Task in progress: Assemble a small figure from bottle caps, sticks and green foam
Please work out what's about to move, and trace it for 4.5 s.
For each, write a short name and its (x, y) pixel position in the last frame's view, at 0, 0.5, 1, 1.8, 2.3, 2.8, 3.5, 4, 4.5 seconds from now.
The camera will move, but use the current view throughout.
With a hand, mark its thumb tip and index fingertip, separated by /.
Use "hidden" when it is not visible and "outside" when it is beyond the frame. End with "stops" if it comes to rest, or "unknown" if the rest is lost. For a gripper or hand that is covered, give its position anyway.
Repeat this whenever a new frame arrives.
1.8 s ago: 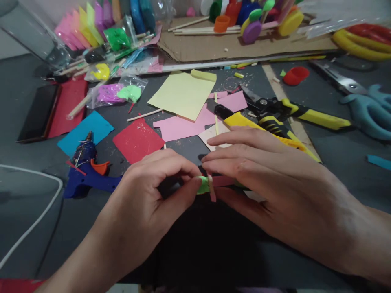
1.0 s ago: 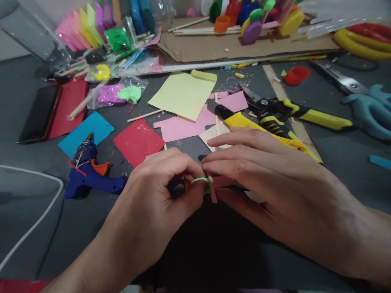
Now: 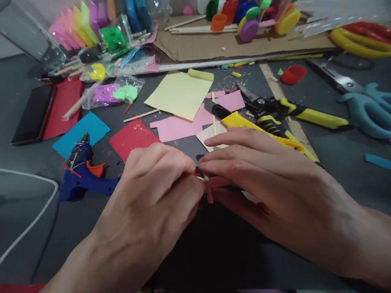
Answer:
left hand: (197, 185)/(196, 196) (196, 184)/(197, 197) (196, 182)/(200, 192) (194, 191)/(194, 175) (194, 189)/(198, 189) (185, 173)/(188, 171) (198, 197)/(196, 167) (203, 190)/(200, 188) (202, 190)/(198, 189)
right hand: (208, 184)/(213, 189) (208, 184)/(213, 190) (207, 184)/(210, 189) (207, 186)/(211, 187) (208, 182)/(210, 186) (208, 182)/(206, 180) (207, 185)/(204, 179) (208, 187)/(200, 174) (210, 188)/(198, 173)

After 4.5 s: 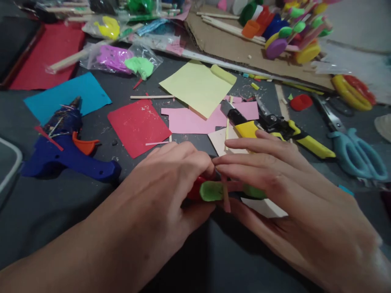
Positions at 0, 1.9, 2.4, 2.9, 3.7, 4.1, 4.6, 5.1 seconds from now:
toy bike figure of bottle caps, pink sticks and green foam: (226, 190) (226, 189) (226, 188) (225, 188) (230, 189) (231, 189) (234, 190) (237, 196)
left hand: (212, 193)/(209, 191) (203, 191)/(203, 197) (203, 188)/(202, 196) (208, 187)/(209, 197) (213, 193)/(215, 190) (217, 192)/(223, 185) (203, 171)/(206, 174) (220, 183)/(221, 187)

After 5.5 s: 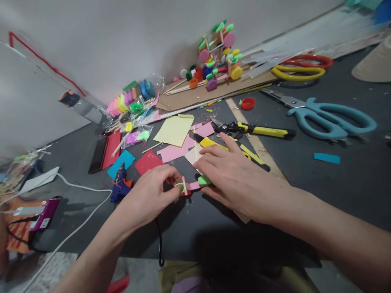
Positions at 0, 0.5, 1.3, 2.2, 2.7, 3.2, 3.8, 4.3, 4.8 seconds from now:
left hand: (181, 184)/(181, 189) (185, 186)/(177, 190) (173, 184)/(178, 178) (188, 189)/(189, 186) (187, 192)/(184, 189) (187, 190)/(184, 188) (186, 188)/(185, 183) stops
right hand: (202, 182)/(202, 176) (202, 182)/(205, 180) (199, 185)/(200, 176) (186, 189)/(178, 189) (186, 192)/(179, 191) (189, 190)/(187, 180) (187, 184)/(184, 179) (187, 188)/(183, 178) (187, 188)/(183, 179)

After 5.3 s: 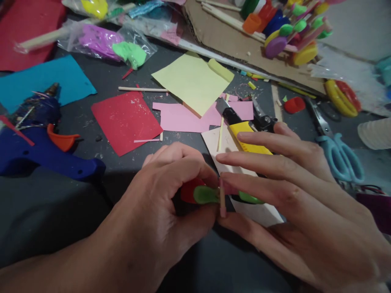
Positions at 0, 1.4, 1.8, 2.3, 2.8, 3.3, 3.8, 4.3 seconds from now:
left hand: (210, 193)/(218, 201) (207, 188)/(217, 195) (207, 186)/(216, 201) (204, 182)/(215, 192) (206, 187)/(219, 201) (201, 196)/(201, 218) (208, 192)/(210, 209) (225, 203)/(213, 207)
right hand: (222, 201)/(226, 185) (220, 208)/(221, 190) (219, 209)/(219, 192) (219, 207)/(217, 190) (220, 208)/(218, 192) (225, 204)/(214, 187) (223, 204)/(220, 194) (220, 209)/(215, 187)

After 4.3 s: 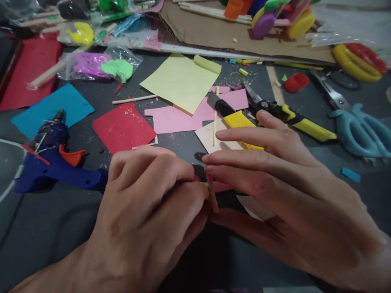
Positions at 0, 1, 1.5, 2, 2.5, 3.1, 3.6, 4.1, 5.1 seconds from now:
toy bike figure of bottle caps, pink sticks and green foam: (213, 190) (214, 191) (213, 193) (213, 192) (212, 191) (230, 185) (208, 218) hidden hidden
left hand: (213, 195)/(205, 200) (191, 195)/(194, 186) (182, 194)/(205, 184) (187, 197)/(208, 184) (187, 196)/(200, 178) (203, 194)/(208, 167) (198, 142)/(200, 134) (249, 174)/(260, 163) unknown
right hand: (213, 202)/(206, 181) (217, 207)/(211, 181) (217, 204)/(208, 182) (215, 203)/(208, 183) (216, 201)/(210, 180) (287, 178)/(276, 155) unknown

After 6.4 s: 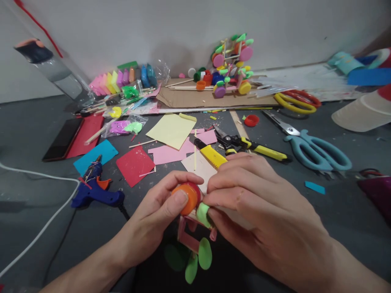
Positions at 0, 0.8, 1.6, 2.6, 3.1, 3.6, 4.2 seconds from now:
toy bike figure of bottle caps, pink sticks and green foam: (192, 230) (189, 229) (192, 231) (195, 235) (193, 233) (193, 237) (193, 217)
left hand: (184, 189)/(199, 182) (182, 187)/(197, 181) (180, 186)/(197, 181) (181, 189)/(198, 183) (176, 185)/(193, 181) (182, 183)/(203, 184) (180, 186)/(189, 187)
right hand: (212, 200)/(208, 210) (211, 203)/(206, 207) (212, 201)/(213, 212) (207, 204)/(215, 215) (214, 198)/(220, 214) (206, 217)/(207, 231) (197, 199)/(203, 208)

